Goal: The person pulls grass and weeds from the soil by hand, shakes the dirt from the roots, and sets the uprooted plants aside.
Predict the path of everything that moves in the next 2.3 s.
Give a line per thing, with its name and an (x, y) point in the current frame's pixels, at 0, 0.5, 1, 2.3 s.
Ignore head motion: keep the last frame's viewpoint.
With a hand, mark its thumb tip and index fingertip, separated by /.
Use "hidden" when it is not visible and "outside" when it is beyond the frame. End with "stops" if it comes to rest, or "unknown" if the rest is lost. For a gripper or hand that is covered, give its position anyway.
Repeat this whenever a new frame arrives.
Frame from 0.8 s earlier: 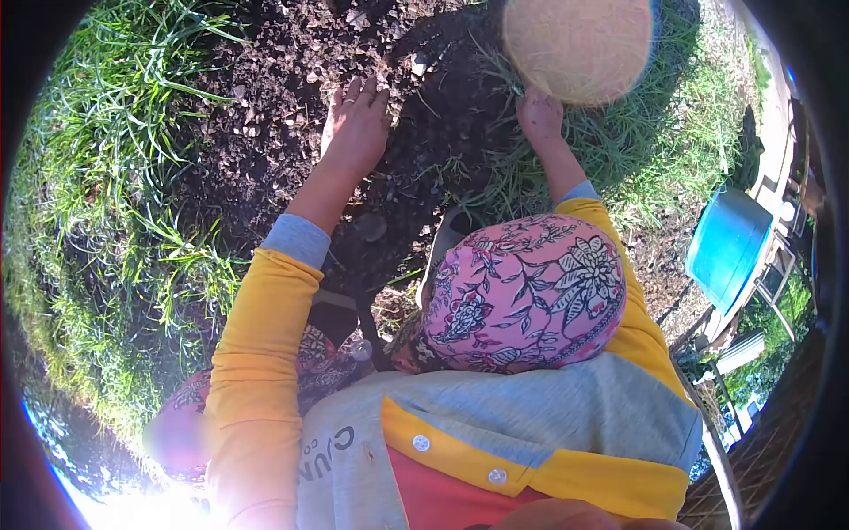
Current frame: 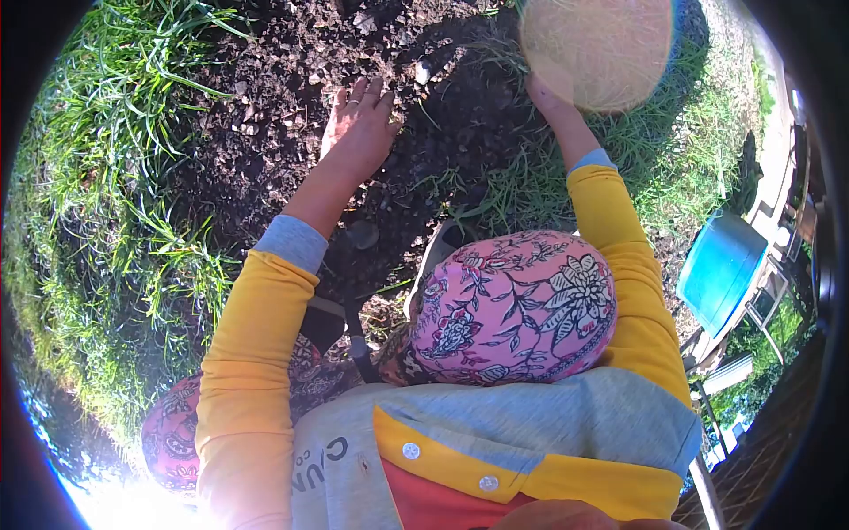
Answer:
clump of green grass: (511, 58) (508, 51) (547, 15) (572, 1)
left hand: (395, 123)/(389, 92) (388, 117)/(380, 88) (382, 124)/(372, 92) (381, 96)/(372, 64)
right hand: (532, 72)/(531, 64) (524, 74)/(527, 66) (545, 47)/(544, 44) (547, 41)/(551, 40)

